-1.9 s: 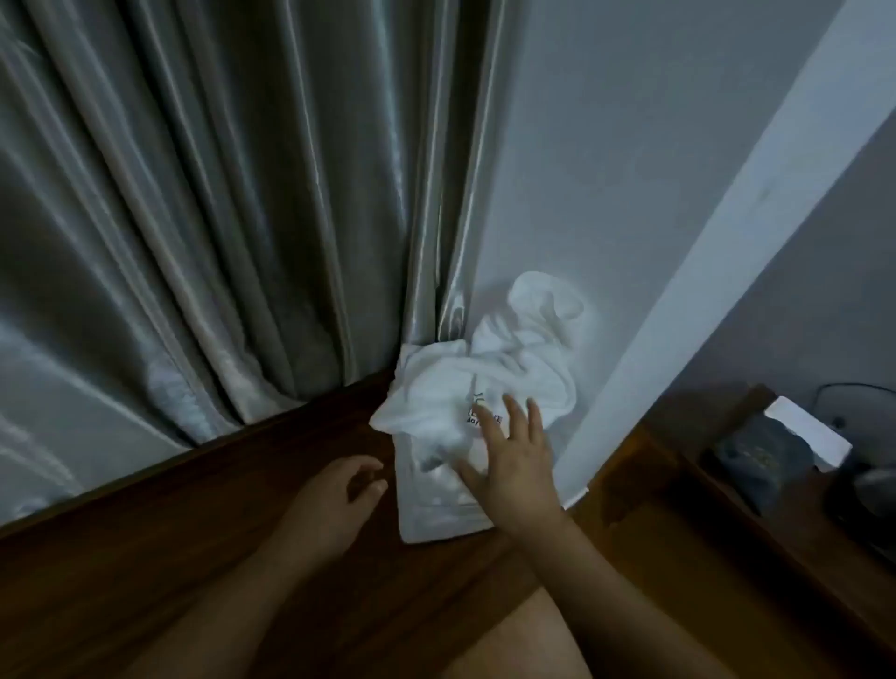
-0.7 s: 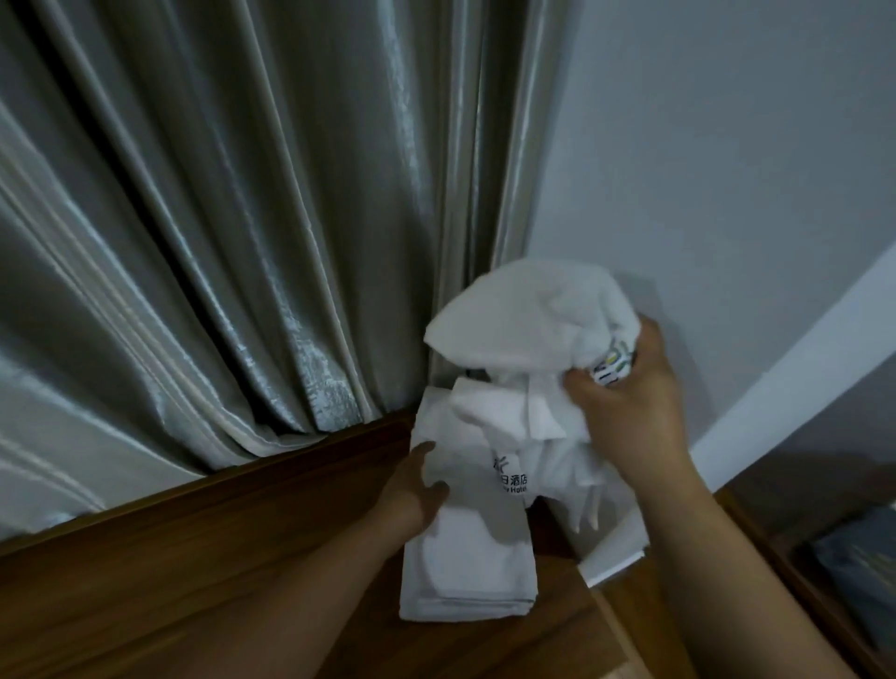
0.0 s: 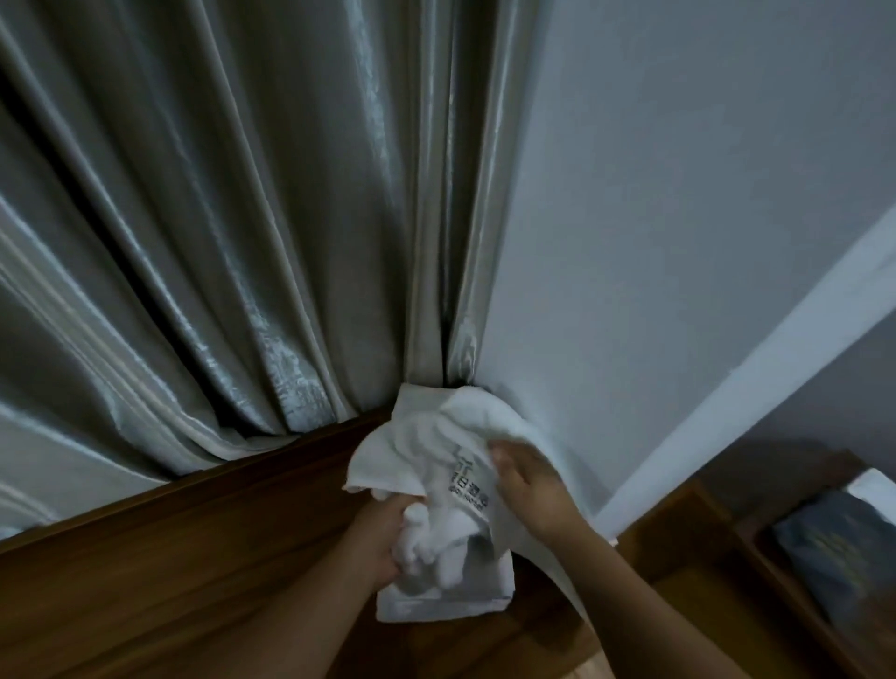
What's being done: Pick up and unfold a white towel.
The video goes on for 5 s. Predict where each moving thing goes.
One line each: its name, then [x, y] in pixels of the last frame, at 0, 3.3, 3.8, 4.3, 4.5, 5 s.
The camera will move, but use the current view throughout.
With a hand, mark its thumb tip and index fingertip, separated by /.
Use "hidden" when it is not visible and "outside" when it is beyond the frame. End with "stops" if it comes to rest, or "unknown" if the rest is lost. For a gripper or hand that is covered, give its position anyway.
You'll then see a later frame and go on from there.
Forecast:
white hand towel with hotel logo: [448, 455] outside outside outside outside outside
white hand towel: [441, 546] hidden outside outside outside outside
right hand: [492, 456]/[489, 449] outside outside outside outside outside

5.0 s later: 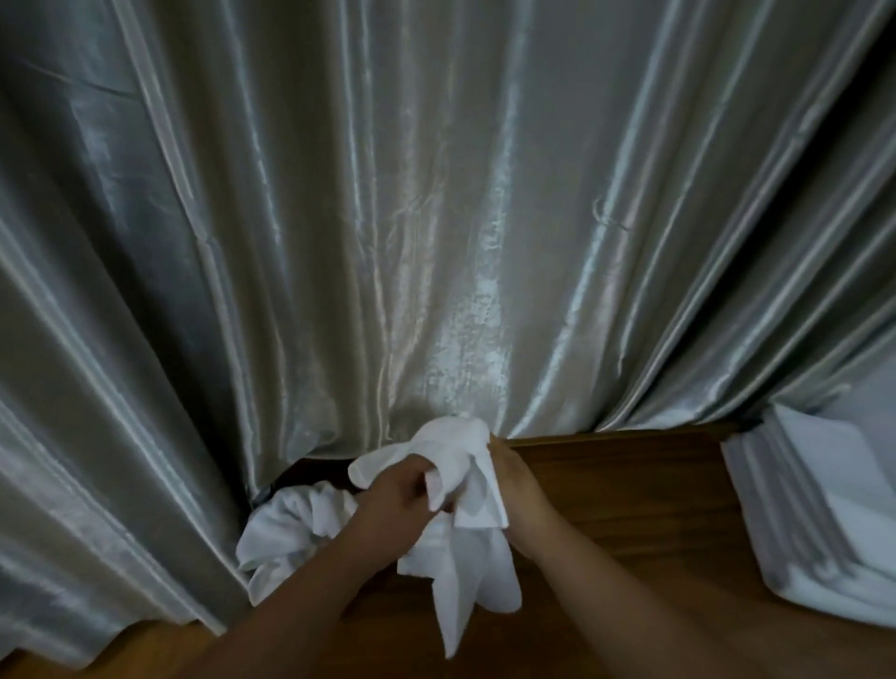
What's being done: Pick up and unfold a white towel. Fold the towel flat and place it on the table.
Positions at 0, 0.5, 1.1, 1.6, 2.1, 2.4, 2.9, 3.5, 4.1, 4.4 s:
white hand towel with hotel logo: [455, 511] [541, 519] [623, 496] [647, 549] [632, 572] [665, 579] [684, 564] [732, 570] [753, 597] [747, 589]
left hand: [442, 484]/[443, 490] [496, 410]/[487, 434] [490, 405]/[508, 413] [415, 447]/[418, 452] [384, 463]/[390, 462] [427, 433]/[422, 449] [488, 424]/[485, 441] [673, 424]/[687, 439] [692, 455]/[728, 481] [703, 455]/[696, 445]
right hand: [478, 441]/[468, 428] [599, 483]/[582, 484] [697, 488]/[688, 471] [787, 507]/[793, 468] [807, 460]/[804, 462] [808, 461]/[817, 482] [805, 421]/[791, 420] [712, 451]/[722, 464] [707, 456]/[711, 432] [727, 444]/[729, 426]

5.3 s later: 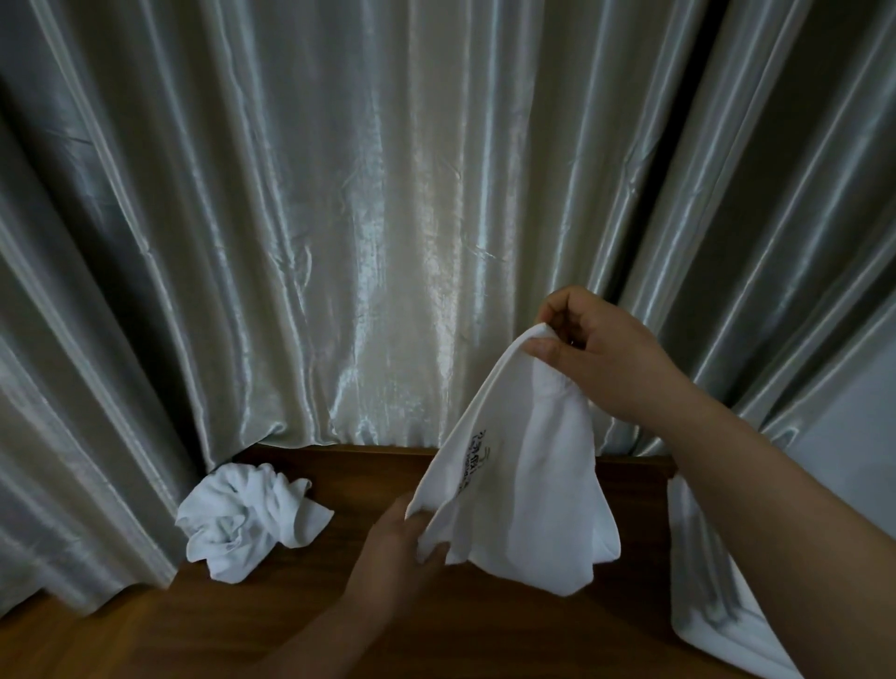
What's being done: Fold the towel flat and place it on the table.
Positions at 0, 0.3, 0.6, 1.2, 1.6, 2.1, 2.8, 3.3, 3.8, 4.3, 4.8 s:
white hand towel with hotel logo: [521, 476] [523, 465] [493, 483] [471, 447] [476, 478] [478, 487] [459, 606] [465, 607] [470, 604] [463, 598] [464, 599]
left hand: [448, 540]/[447, 514] [412, 516]/[421, 520] [358, 455]/[374, 448] [353, 375]/[372, 378] [372, 403]/[382, 396] [361, 523]/[383, 509] outside outside/[390, 648] outside/[391, 651] outside outside
right hand: [526, 340]/[536, 329] [554, 324]/[565, 318] [607, 349]/[616, 342] [618, 397]/[619, 397] [604, 416]/[607, 419] [599, 525]/[594, 522] [532, 632]/[554, 652] [529, 512]/[544, 532] [561, 508]/[566, 517] outside/[530, 671] outside

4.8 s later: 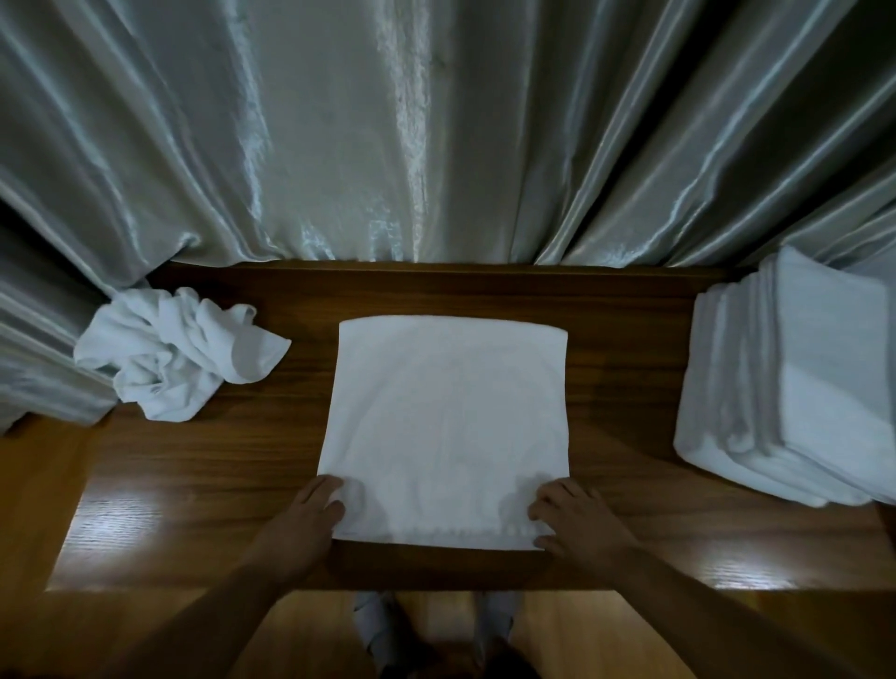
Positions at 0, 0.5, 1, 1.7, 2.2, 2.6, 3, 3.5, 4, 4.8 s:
white hand towel with hotel logo: [448, 430] [448, 441] [446, 439] [449, 447] [448, 438] [449, 440] [453, 392] [451, 364] stops
left hand: [326, 531]/[341, 516] [321, 522]/[336, 500] [298, 580]/[309, 553] [294, 588]/[317, 548] [306, 572]/[326, 537] [319, 557]/[334, 534] [330, 395]/[332, 384] [356, 311]/[355, 296] [391, 349]/[388, 324] [337, 345]/[319, 313]
right hand: [537, 542]/[532, 520] [564, 577]/[550, 560] [548, 554]/[543, 538] [561, 637]/[551, 585] [575, 586]/[560, 549] [565, 558]/[559, 545] [570, 393]/[569, 385] [548, 324]/[551, 321] [523, 353]/[528, 323] [484, 407]/[489, 363]

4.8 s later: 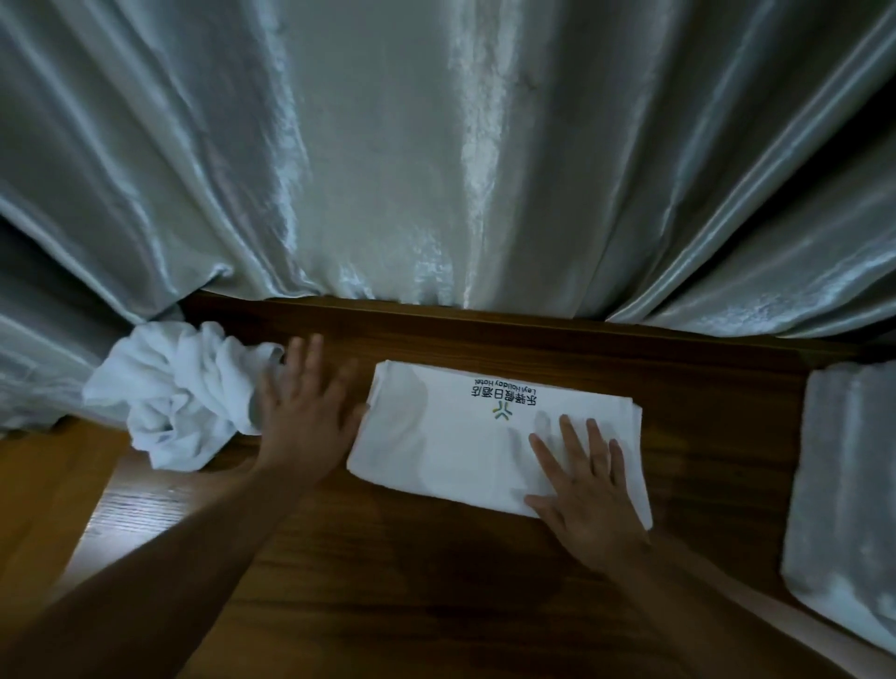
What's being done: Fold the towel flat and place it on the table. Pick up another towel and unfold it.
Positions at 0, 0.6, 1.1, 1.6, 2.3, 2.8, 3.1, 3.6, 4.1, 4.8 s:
white hand towel with hotel logo: [500, 441] [472, 441] [299, 396] [214, 428] stops
white hand towel: [182, 391] [203, 407] [130, 420] [214, 445] [486, 471] [697, 521] [672, 576] [522, 505] [488, 619] [548, 546]
left hand: [362, 403]/[346, 361] [206, 441]/[175, 411] [121, 464]/[73, 427] [179, 476]/[159, 434] [440, 430]/[461, 411] [372, 344]/[380, 344] [334, 378]/[312, 406] [57, 101]/[100, 139] [232, 315]/[222, 313] outside/[31, 348]
right hand: [532, 495]/[540, 437] [487, 491]/[486, 440] [312, 438]/[313, 391] [279, 433]/[284, 389] [557, 400]/[568, 441] outside/[877, 227] outside outside [791, 548]/[810, 564] outside

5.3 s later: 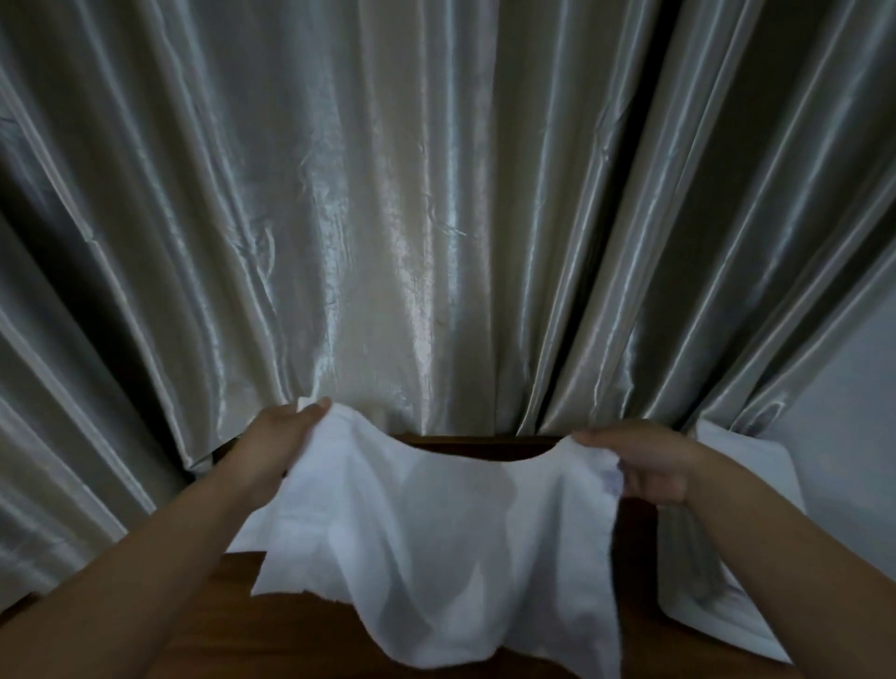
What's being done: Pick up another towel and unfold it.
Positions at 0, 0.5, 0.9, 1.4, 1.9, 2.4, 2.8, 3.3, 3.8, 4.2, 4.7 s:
white hand towel: [455, 546] [443, 489] [444, 508] [450, 517] [453, 525] [447, 518] [449, 491] [474, 456] [483, 486] [497, 505] [471, 518]
left hand: [329, 399]/[336, 421] [428, 399]/[441, 427] [430, 404]/[451, 429] [425, 418]/[450, 444] [450, 423]/[477, 446] [436, 405]/[442, 440] [384, 370]/[401, 398] [345, 403]/[354, 403] [353, 429]/[352, 435] [445, 451]/[440, 402] [473, 410]/[458, 390]
right hand: [575, 443]/[569, 451] [469, 418]/[458, 412] [467, 424]/[457, 434] [441, 427]/[467, 450] [442, 428]/[472, 459] [465, 464]/[495, 462] [540, 498]/[539, 490] [563, 404]/[574, 409] [537, 388]/[540, 377] [471, 417]/[491, 409] [458, 409]/[473, 394]

